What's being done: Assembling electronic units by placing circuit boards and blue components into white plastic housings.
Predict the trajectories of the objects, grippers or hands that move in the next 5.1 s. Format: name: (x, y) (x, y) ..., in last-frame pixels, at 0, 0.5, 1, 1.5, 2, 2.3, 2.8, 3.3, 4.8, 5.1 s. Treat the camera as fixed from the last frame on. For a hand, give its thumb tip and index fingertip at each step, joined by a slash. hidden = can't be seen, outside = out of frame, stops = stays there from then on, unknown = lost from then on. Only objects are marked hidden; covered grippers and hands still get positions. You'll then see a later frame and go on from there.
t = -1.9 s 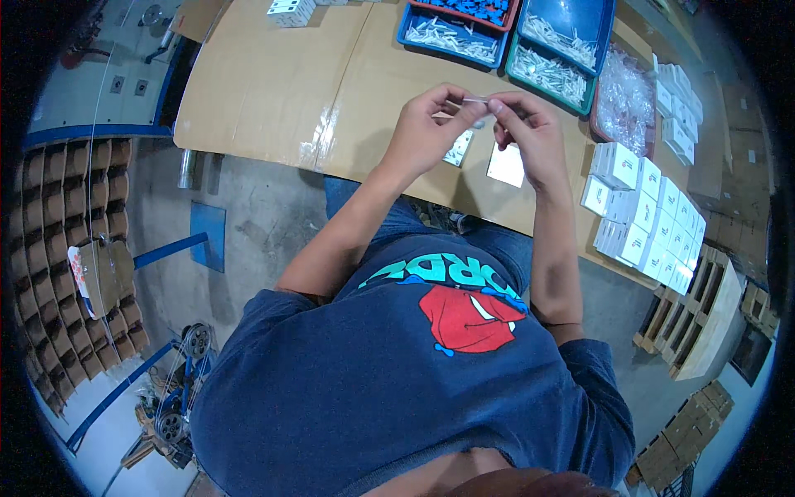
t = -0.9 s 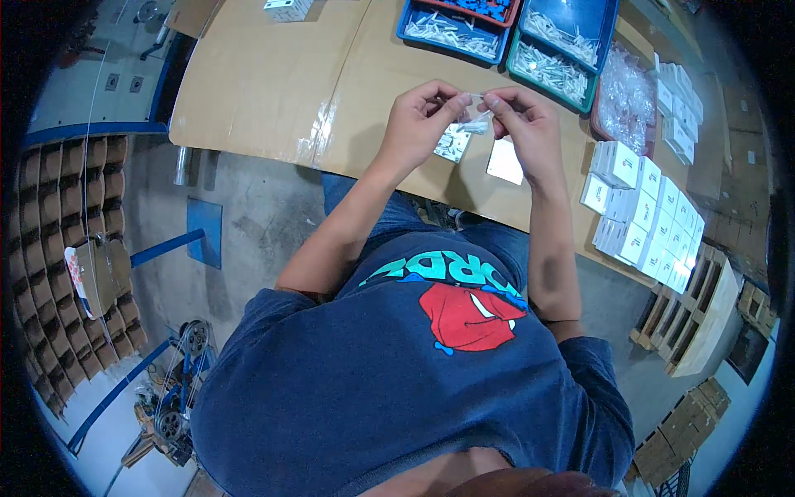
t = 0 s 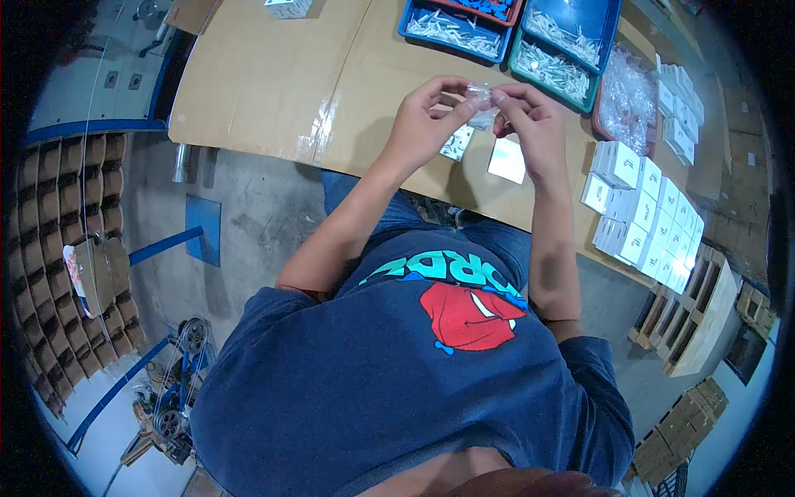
small clear plastic bag of parts: (479, 106) (476, 108) (476, 104) (475, 105) (479, 96) (474, 105) (468, 110) (458, 125) (448, 136) (447, 135)
left hand: (473, 99)/(474, 95) (466, 94)/(467, 88) (465, 96)/(468, 89) (465, 91)/(469, 87) (467, 96)/(472, 89) (464, 108)/(470, 98) (457, 99)/(466, 99) (452, 116)/(456, 114) (439, 142)/(441, 136) (440, 138)/(441, 131)
right hand: (500, 94)/(494, 91) (492, 96)/(486, 91) (497, 97)/(490, 92) (494, 94)/(487, 91) (499, 93)/(494, 89) (498, 102)/(491, 96) (492, 108)/(483, 101) (475, 123)/(470, 117) (459, 145)/(459, 140) (457, 147)/(456, 141)

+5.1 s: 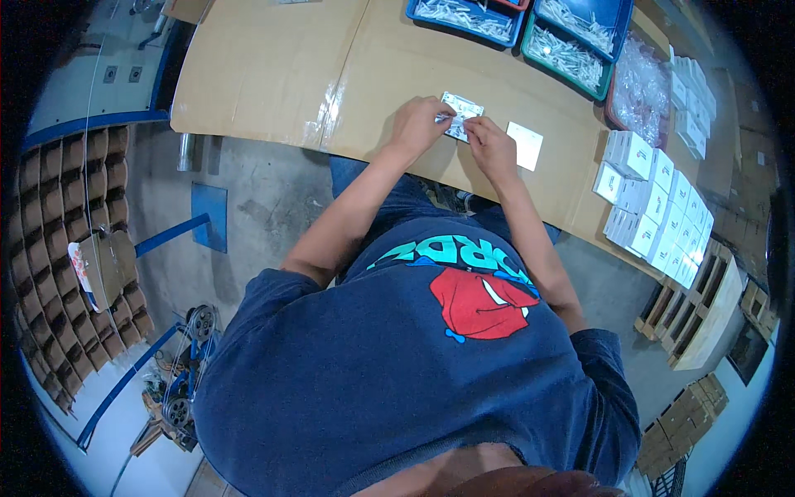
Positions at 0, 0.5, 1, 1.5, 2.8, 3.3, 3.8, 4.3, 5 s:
left hand: (450, 123)/(451, 116) (442, 119)/(445, 111) (441, 120)/(442, 113) (444, 119)/(440, 113) (449, 139)/(445, 92) (449, 143)/(439, 92) (451, 146)/(438, 97) stops
right hand: (468, 132)/(466, 126) (467, 134)/(465, 128) (469, 129)/(466, 124) (470, 129)/(471, 126) (481, 137)/(479, 130) (469, 146)/(479, 128) (470, 149)/(479, 131) (482, 141)/(488, 128) outside

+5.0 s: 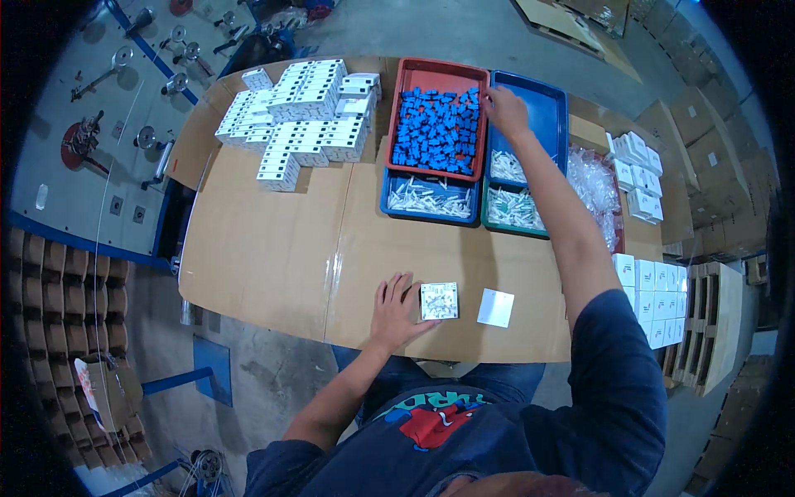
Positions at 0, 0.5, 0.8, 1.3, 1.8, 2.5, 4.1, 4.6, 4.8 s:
small blue plastic component: hidden hidden hidden (470, 100) (479, 125) (492, 140) hidden (466, 86) (466, 86)
right hand: (485, 100)/(486, 95) (480, 89)/(475, 86) (482, 88)/(477, 84) (474, 107)/(475, 99) (486, 136)/(475, 136) (488, 152)/(494, 152) (440, 93)/(441, 87) (449, 98)/(447, 96) (455, 99)/(451, 97)

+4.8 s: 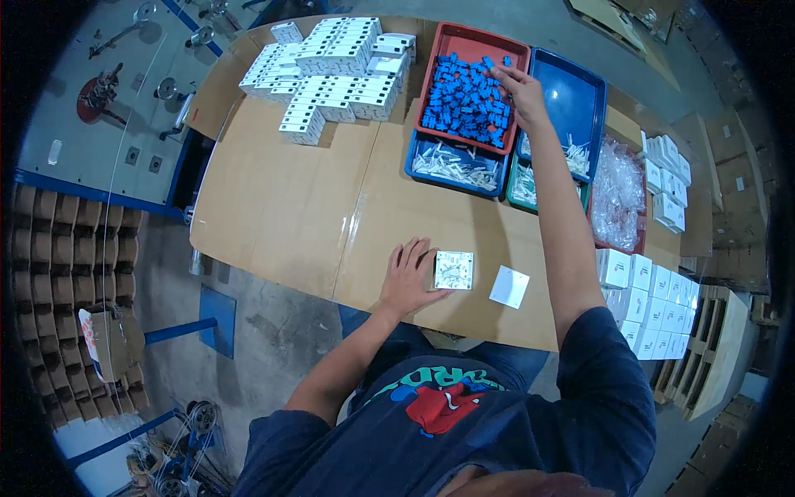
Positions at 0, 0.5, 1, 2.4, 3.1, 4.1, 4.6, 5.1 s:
small blue plastic component: (488, 62) (499, 99) (468, 217) (462, 262) (454, 266) (462, 252) (445, 254) (442, 254)
right hand: (492, 71)/(488, 69) (503, 110)/(499, 105) (474, 226)/(471, 219) (472, 259)/(461, 263) (460, 274)/(456, 259) (458, 263)/(461, 245) (446, 261)/(445, 244) (444, 263)/(443, 245)

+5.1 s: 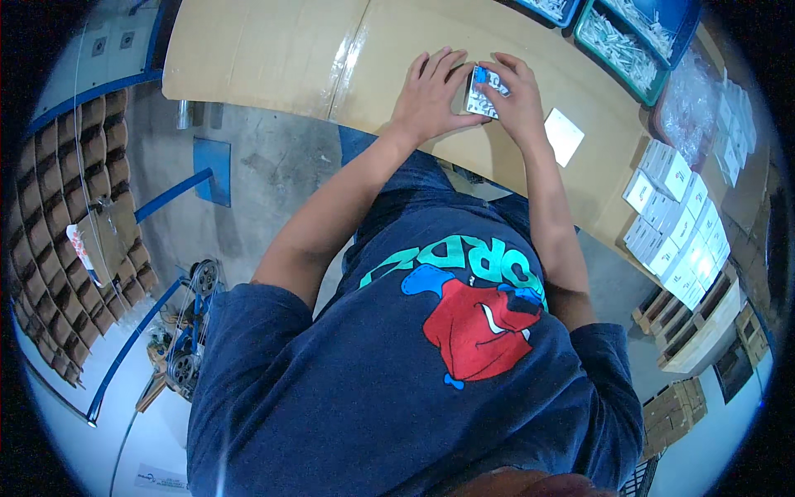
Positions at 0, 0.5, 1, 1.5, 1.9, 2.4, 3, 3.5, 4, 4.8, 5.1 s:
small clear plastic bag of parts: (490, 95) (490, 95) (490, 95) (490, 95) (490, 95) (490, 95) (490, 95) (490, 95) (490, 95) (489, 116) (479, 117)
white square plastic housing base: (484, 96) (484, 96) (484, 96) (484, 96) (484, 96) (484, 96) (484, 96) (484, 96) (484, 96) (491, 118) (480, 118)
white square lid with logo: (564, 137) (564, 137) (564, 137) (564, 137) (564, 137) (564, 137) (564, 137) (560, 138) (569, 138) (601, 174) (600, 175)
small blue plastic component: (481, 75) (481, 74) (480, 74) (478, 73) (479, 75) (478, 73) (478, 73) (478, 73) (478, 73) (484, 88) (470, 91)
left hand: (486, 118)/(473, 64) (486, 120)/(474, 65) (485, 120)/(474, 65) (485, 120)/(473, 65) (484, 120)/(473, 65) (483, 119)/(472, 66) (483, 116)/(470, 63) (483, 114)/(471, 63) (481, 112)/(469, 61) (464, 109)/(488, 84) (449, 85)/(494, 93)
right hand: (482, 86)/(483, 64) (481, 85)/(483, 64) (481, 85)/(482, 65) (480, 85)/(482, 63) (482, 83)/(482, 65) (481, 80)/(482, 65) (577, 134)/(583, 129) (569, 141)/(573, 148) (576, 137)/(577, 135) (607, 139)/(593, 122) (613, 148)/(587, 113)

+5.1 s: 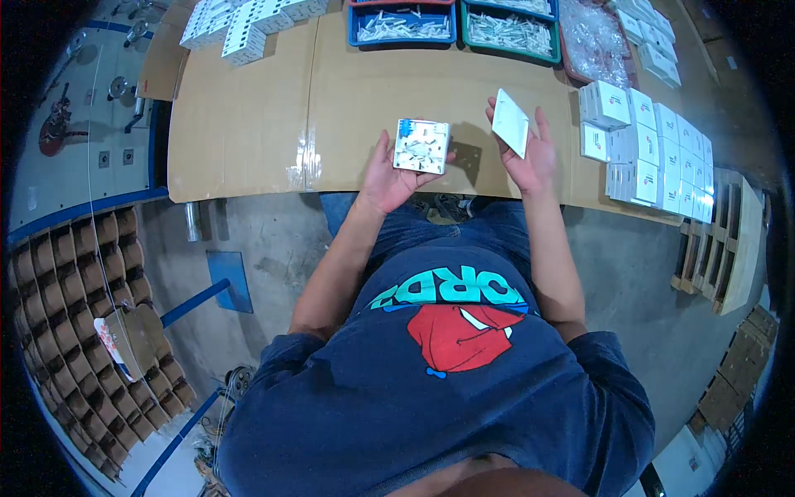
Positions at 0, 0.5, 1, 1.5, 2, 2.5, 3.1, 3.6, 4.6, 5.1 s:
white square plastic housing base: (421, 147) (430, 145) (432, 141) (425, 145) (424, 152) (422, 160) (417, 153) (441, 125) (430, 163) (444, 174)
white square lid with logo: (511, 123) (519, 118) (512, 118) (432, 146) (420, 154) (425, 153) (419, 154) (426, 154) (420, 173) (428, 178)
small blue plastic component: (405, 128) (412, 127) (413, 122) (421, 122) hidden hidden hidden hidden hidden hidden
left hand: (385, 129)/(424, 121) (400, 127)/(433, 115) (398, 123)/(436, 113) (403, 123)/(442, 116) (409, 123)/(446, 120) (408, 124)/(444, 120) (441, 167)/(437, 121) (440, 180)/(438, 131) (447, 195)/(447, 163) (441, 200)/(455, 164)
right hand: (539, 112)/(502, 97) (538, 114)/(506, 92) (556, 104)/(509, 83) (446, 163)/(444, 112) (437, 173)/(427, 124) (437, 175)/(427, 126) (436, 184)/(424, 132) (462, 181)/(465, 146) (456, 201)/(459, 161) (455, 191)/(448, 158)

